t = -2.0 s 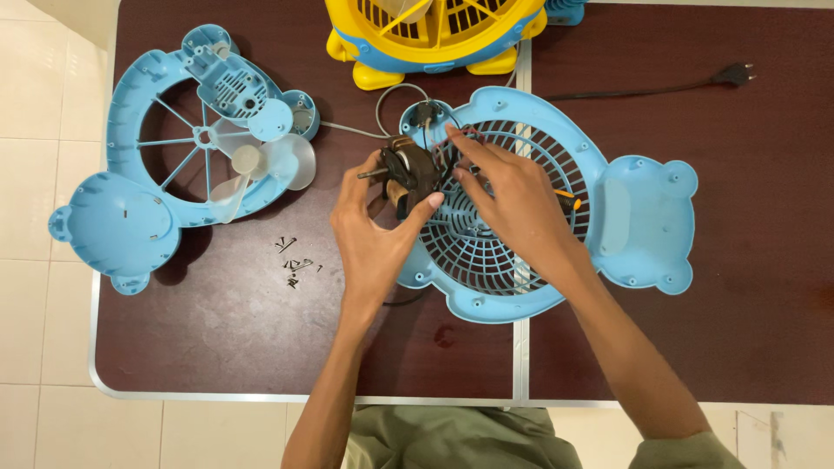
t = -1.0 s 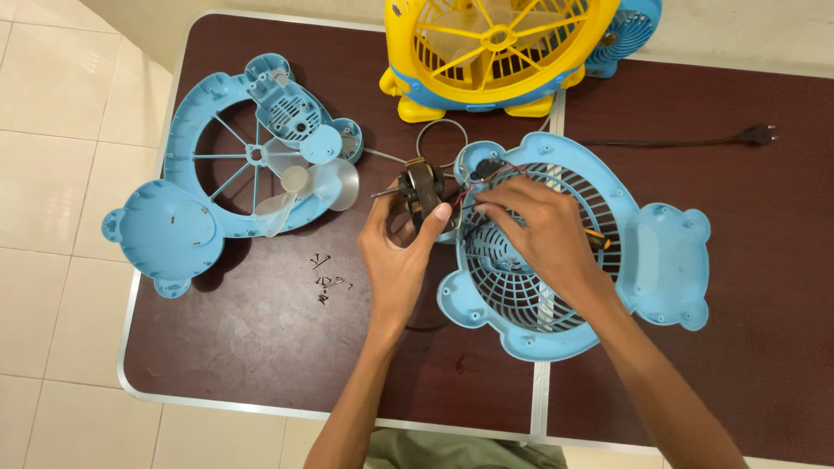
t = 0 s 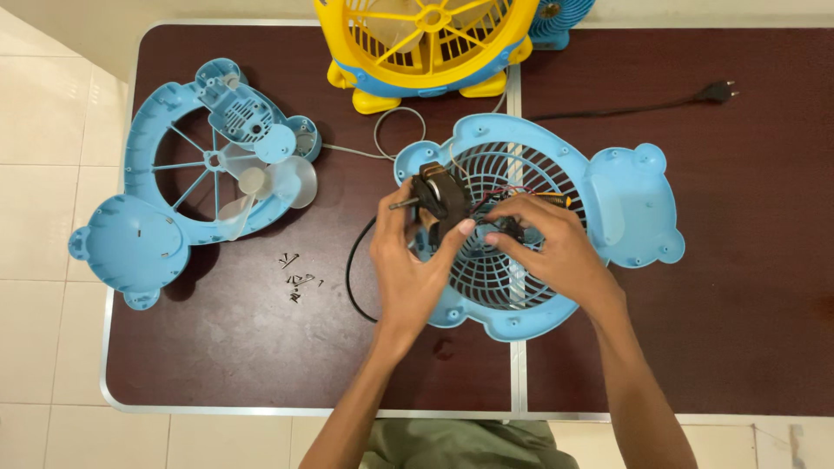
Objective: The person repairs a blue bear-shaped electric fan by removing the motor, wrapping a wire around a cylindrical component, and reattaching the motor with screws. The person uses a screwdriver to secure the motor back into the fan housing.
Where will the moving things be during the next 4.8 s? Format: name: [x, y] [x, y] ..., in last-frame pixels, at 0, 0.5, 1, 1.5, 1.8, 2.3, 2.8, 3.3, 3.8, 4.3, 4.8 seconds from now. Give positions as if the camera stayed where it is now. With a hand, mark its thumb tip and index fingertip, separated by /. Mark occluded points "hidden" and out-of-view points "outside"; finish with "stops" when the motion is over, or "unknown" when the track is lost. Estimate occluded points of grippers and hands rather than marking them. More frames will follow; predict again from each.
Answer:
black and copper fan motor: [442, 199] [454, 211] [461, 223] [464, 222] [469, 218] [476, 218] [484, 208] [481, 197] [477, 193] [483, 214] [474, 207]
small black wired switch: [509, 228] [541, 215] [534, 214] [531, 219] [529, 217] [534, 217] [526, 219] [538, 221] [545, 215] [545, 210] [542, 205]
left hand: [470, 224]/[421, 177] [471, 244]/[442, 175] [453, 254]/[460, 191] [448, 252]/[459, 192] [450, 245]/[467, 192] [463, 248]/[471, 184] [481, 237]/[476, 176] [480, 230]/[472, 166] [482, 226]/[471, 160] [471, 248]/[482, 185] [466, 241]/[473, 174]
right hand: [487, 243]/[491, 217] [521, 231]/[527, 186] [512, 237]/[508, 204] [510, 235]/[511, 204] [510, 238]/[513, 204] [518, 228]/[519, 198] [517, 235]/[524, 194] [529, 235]/[543, 208] [539, 228]/[547, 200] [549, 220]/[532, 198] [551, 210]/[539, 193]

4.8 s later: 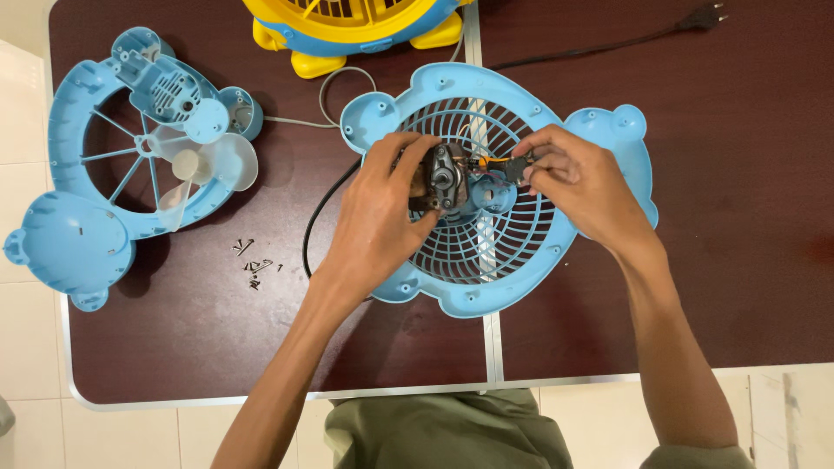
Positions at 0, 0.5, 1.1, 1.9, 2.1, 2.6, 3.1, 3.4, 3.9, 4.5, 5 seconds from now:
black and copper fan motor: [439, 179] [440, 182] [431, 163] [429, 195] [432, 194] [432, 194] [431, 184] [421, 173] [418, 165] [412, 158] [406, 148]
small black wired switch: [519, 169] [514, 181] [507, 170] [491, 188] [489, 188] [485, 189] [482, 180] [490, 174] [506, 154] [508, 151] [507, 170]
left hand: [435, 217]/[434, 141] [437, 221]/[441, 147] [443, 204]/[431, 123] [426, 227]/[428, 163] [426, 228]/[431, 165] [426, 223]/[428, 163] [428, 221]/[423, 153] [430, 207]/[407, 139] [438, 202]/[403, 131] [439, 194]/[395, 123] [435, 182]/[383, 113]
right hand: [529, 175]/[515, 156] [523, 179]/[504, 170] [505, 183]/[493, 161] [494, 198]/[495, 180] [495, 196]/[496, 179] [494, 189]/[491, 179] [499, 184]/[483, 165] [496, 177]/[480, 152] [510, 161]/[504, 140] [505, 161]/[502, 131] [502, 187]/[499, 154]

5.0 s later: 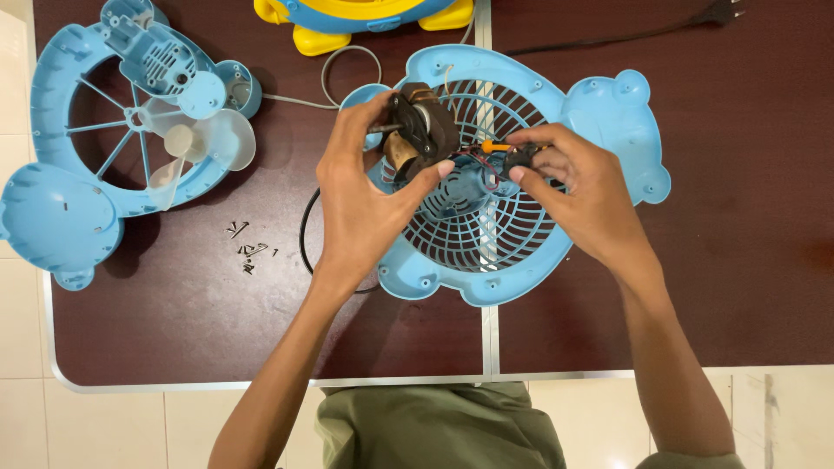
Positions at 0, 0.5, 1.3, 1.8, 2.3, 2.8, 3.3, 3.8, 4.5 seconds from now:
black and copper fan motor: [420, 130] [422, 130] [430, 135] [434, 144] [435, 149] [438, 146] [447, 152] [456, 159] [460, 165]
small black wired switch: [519, 159] [521, 156] [530, 142] [547, 149] [529, 171] [532, 151] [513, 150] [500, 159] [497, 161]
left hand: [448, 167]/[398, 91] [450, 168]/[401, 93] [458, 175]/[414, 97] [459, 183]/[421, 108] [460, 184]/[419, 110] [463, 183]/[423, 107] [461, 190]/[430, 117] [457, 197]/[441, 125] [457, 201]/[446, 128]
right hand: [513, 177]/[511, 142] [498, 184]/[512, 133] [522, 158]/[519, 123] [534, 169]/[529, 142] [518, 188]/[502, 171] [516, 163]/[503, 150] [507, 153]/[500, 143] [498, 166]/[494, 152] [505, 168]/[504, 157]

